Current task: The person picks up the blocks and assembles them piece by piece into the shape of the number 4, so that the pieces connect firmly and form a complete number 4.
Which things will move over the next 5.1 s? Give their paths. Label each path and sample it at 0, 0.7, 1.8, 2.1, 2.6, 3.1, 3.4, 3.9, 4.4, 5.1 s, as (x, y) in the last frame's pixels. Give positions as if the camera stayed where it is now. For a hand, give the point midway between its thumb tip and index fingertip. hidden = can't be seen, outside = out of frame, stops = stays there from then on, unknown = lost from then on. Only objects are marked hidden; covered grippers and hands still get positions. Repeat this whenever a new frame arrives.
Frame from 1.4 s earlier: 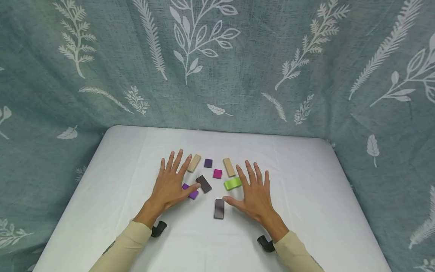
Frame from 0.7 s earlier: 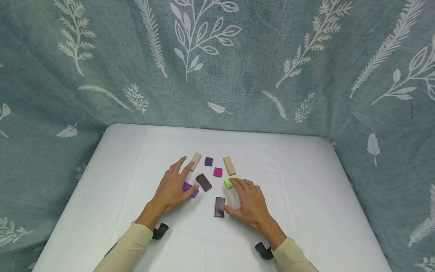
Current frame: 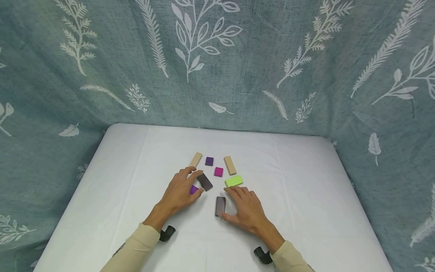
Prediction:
dark brown rectangular block: (205, 182) (205, 182) (207, 182) (207, 182) (209, 183) (211, 184) (213, 185) (215, 189) stops
left hand: (208, 179) (210, 179) (213, 179) (213, 180) (215, 181) (218, 182) (219, 183) (220, 186) stops
right hand: (227, 198) (227, 205) (226, 206) (226, 207) stops

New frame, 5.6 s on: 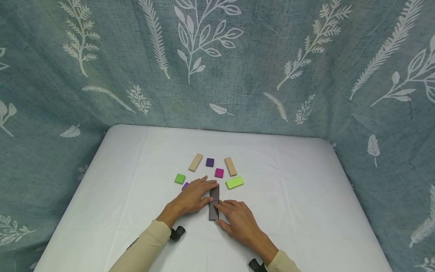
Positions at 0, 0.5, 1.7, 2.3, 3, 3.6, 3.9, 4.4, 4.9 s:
left hand: (221, 190) (221, 191) (221, 194) (221, 196) (221, 196) (222, 197) (223, 200) stops
right hand: (221, 210) (221, 210) (221, 213) (221, 215) (221, 214) (226, 210) (232, 198) (233, 186) (232, 176)

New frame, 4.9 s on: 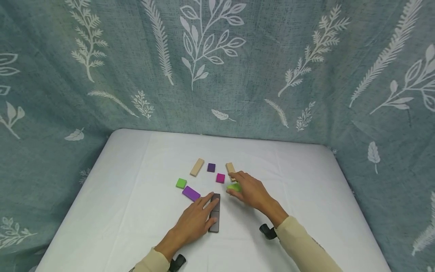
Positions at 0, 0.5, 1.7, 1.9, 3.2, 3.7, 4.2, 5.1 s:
magenta square block: (220, 178) (220, 178) (220, 178) (220, 178) (220, 178) (216, 183) (214, 186) (214, 189)
right hand: (233, 181) (231, 175) (228, 173) (228, 173) (224, 176) (220, 182) (219, 185) (219, 187)

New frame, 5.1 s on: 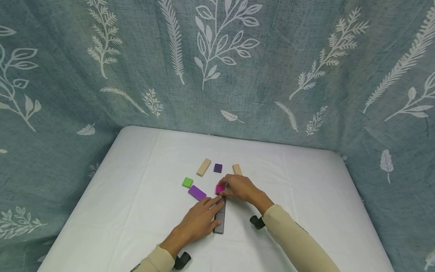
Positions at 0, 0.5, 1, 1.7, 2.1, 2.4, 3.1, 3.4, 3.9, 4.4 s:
right hand: (225, 188) (225, 188) (225, 188) (238, 189) (242, 189) (243, 189) (243, 190) (240, 191) (237, 192) (236, 192)

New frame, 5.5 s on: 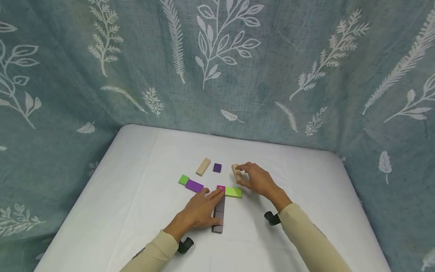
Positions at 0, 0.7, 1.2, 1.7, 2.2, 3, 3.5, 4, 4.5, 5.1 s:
natural wood rectangular block: (237, 173) (237, 173) (238, 173) (239, 174) (236, 173) (228, 173) (225, 175) stops
right hand: (241, 174) (240, 170) (241, 172) (242, 172) (240, 171) (233, 172) (230, 173) stops

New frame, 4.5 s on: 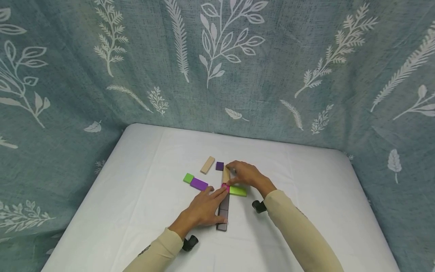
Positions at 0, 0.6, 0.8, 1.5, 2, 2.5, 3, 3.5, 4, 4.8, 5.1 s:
right hand: (231, 173) (231, 173) (231, 174) (231, 173) (234, 180) (229, 191) stops

